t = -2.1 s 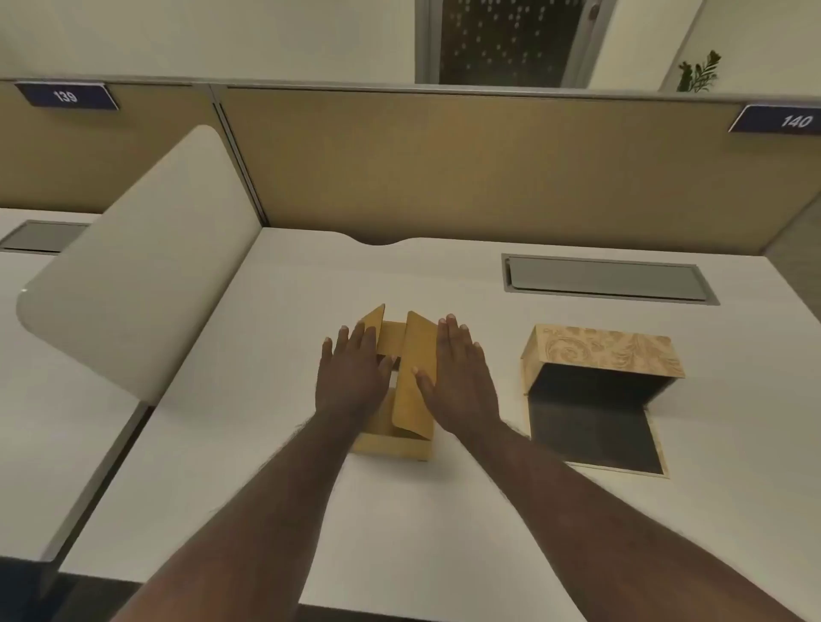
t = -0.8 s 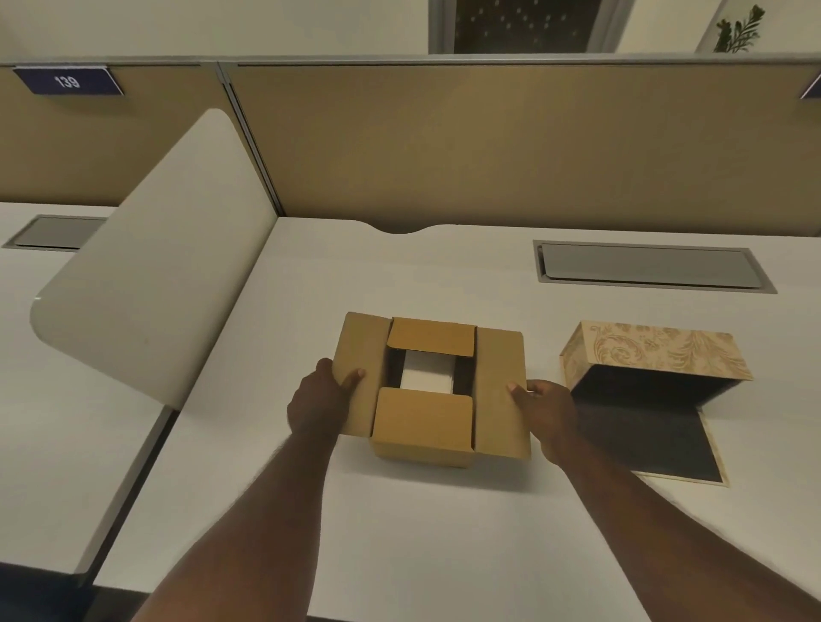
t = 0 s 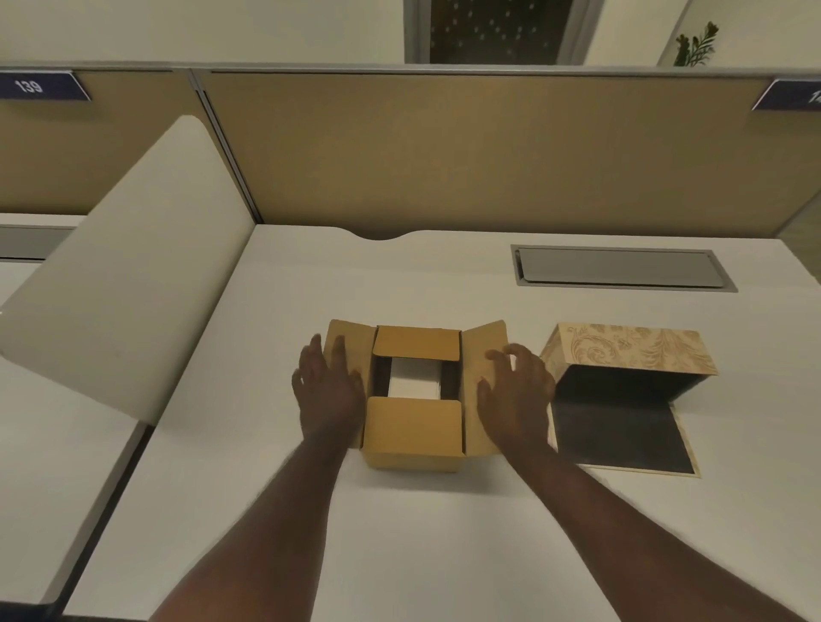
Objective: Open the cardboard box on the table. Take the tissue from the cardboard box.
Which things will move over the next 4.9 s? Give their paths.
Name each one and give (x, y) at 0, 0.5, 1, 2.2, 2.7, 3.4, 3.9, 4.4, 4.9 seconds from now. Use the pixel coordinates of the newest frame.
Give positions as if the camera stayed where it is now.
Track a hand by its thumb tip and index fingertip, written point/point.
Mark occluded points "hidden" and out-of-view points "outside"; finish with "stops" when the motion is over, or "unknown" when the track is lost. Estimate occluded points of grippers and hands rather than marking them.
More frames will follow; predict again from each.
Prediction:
left hand: (359, 367)/(339, 335) (396, 336)/(398, 330) (399, 306)/(409, 284) (412, 365)/(390, 344) (418, 376)/(398, 397) (428, 374)/(409, 402) (425, 368)/(418, 400) (417, 353)/(421, 386) (413, 348)/(420, 377)
right hand: (476, 379)/(482, 362) (423, 422)/(416, 409) (424, 507)/(417, 494) (419, 377)/(442, 387) (420, 388)/(429, 401) (425, 388)/(429, 403) (415, 381)/(422, 402) (417, 371)/(415, 391) (416, 364)/(418, 382)

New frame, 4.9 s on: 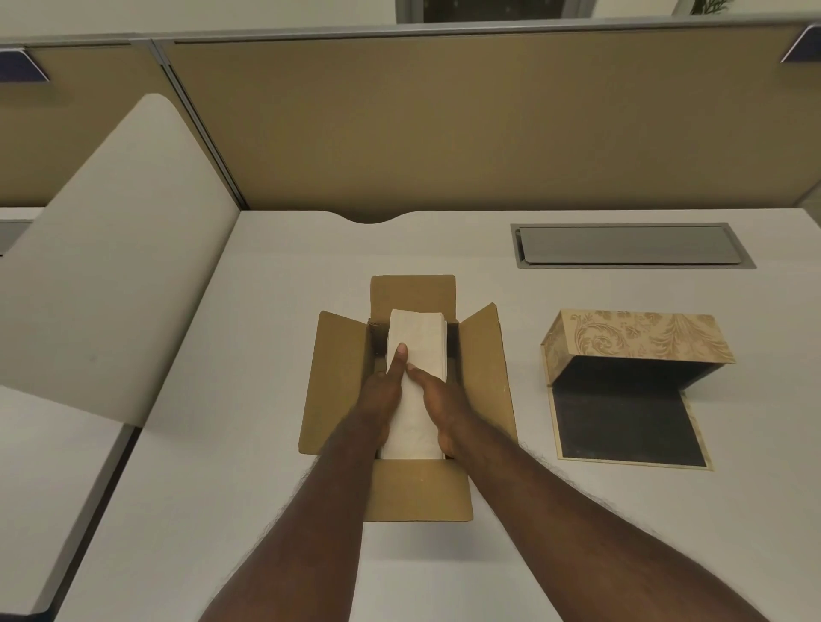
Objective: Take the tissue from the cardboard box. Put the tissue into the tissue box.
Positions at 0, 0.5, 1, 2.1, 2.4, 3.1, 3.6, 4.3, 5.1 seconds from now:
stack of white tissues: (414, 386) (420, 373) (447, 345) (721, 386) (718, 421) (684, 459) (671, 438) (655, 405) (639, 397)
left hand: (404, 343)/(414, 372) (407, 329)/(422, 356) (431, 290)/(448, 323) (726, 353)/(706, 364) (723, 394)/(701, 401) (700, 437)/(672, 456) (624, 449)/(589, 433) (602, 396)/(554, 388) (593, 385)/(547, 382)
right hand: (408, 360)/(411, 377) (414, 346)/(417, 362) (459, 302)/(445, 318) (733, 357)/(691, 355) (730, 391)/(686, 390) (702, 429)/(681, 415) (699, 429)/(697, 415) (704, 416)/(696, 413) (682, 400)/(676, 403)

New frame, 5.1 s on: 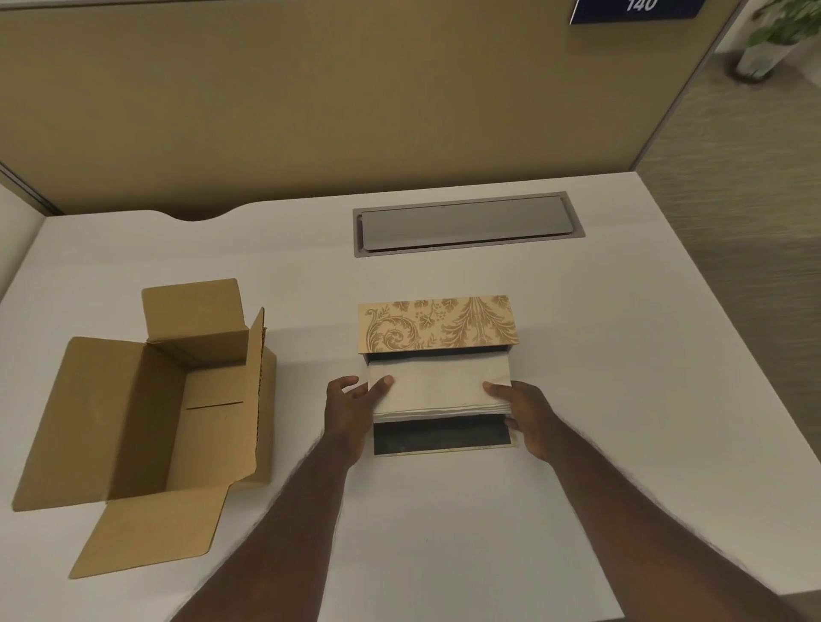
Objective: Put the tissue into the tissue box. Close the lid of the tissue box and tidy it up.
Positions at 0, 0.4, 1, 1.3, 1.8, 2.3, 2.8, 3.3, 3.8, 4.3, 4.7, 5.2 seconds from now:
stack of white tissues: (439, 386) (437, 379) (434, 375) (437, 374) (439, 378) (438, 389) (439, 411) (450, 428) stops
beige floral tissue box: (437, 354) (437, 354) (437, 354) (436, 352) (434, 360) (434, 367) (435, 378) (440, 390) (443, 392) stops
left hand: (393, 380)/(361, 379) (391, 377)/(361, 378) (391, 386)/(342, 329) (389, 390)/(359, 306) (392, 394)/(369, 319) (398, 402)/(362, 317) (394, 405)/(367, 341) (404, 435)/(371, 365) (397, 424)/(368, 367) (400, 434)/(371, 370) (408, 442)/(375, 381) (397, 448)/(376, 407)
right hand: (482, 383)/(482, 386) (481, 379)/(483, 384) (477, 382)/(524, 324) (484, 383)/(492, 290) (491, 378)/(495, 304) (488, 395)/(498, 305) (492, 399)/(501, 335) (484, 428)/(501, 358) (486, 422)/(501, 359) (494, 421)/(497, 368) (475, 442)/(498, 375) (481, 445)/(503, 388)

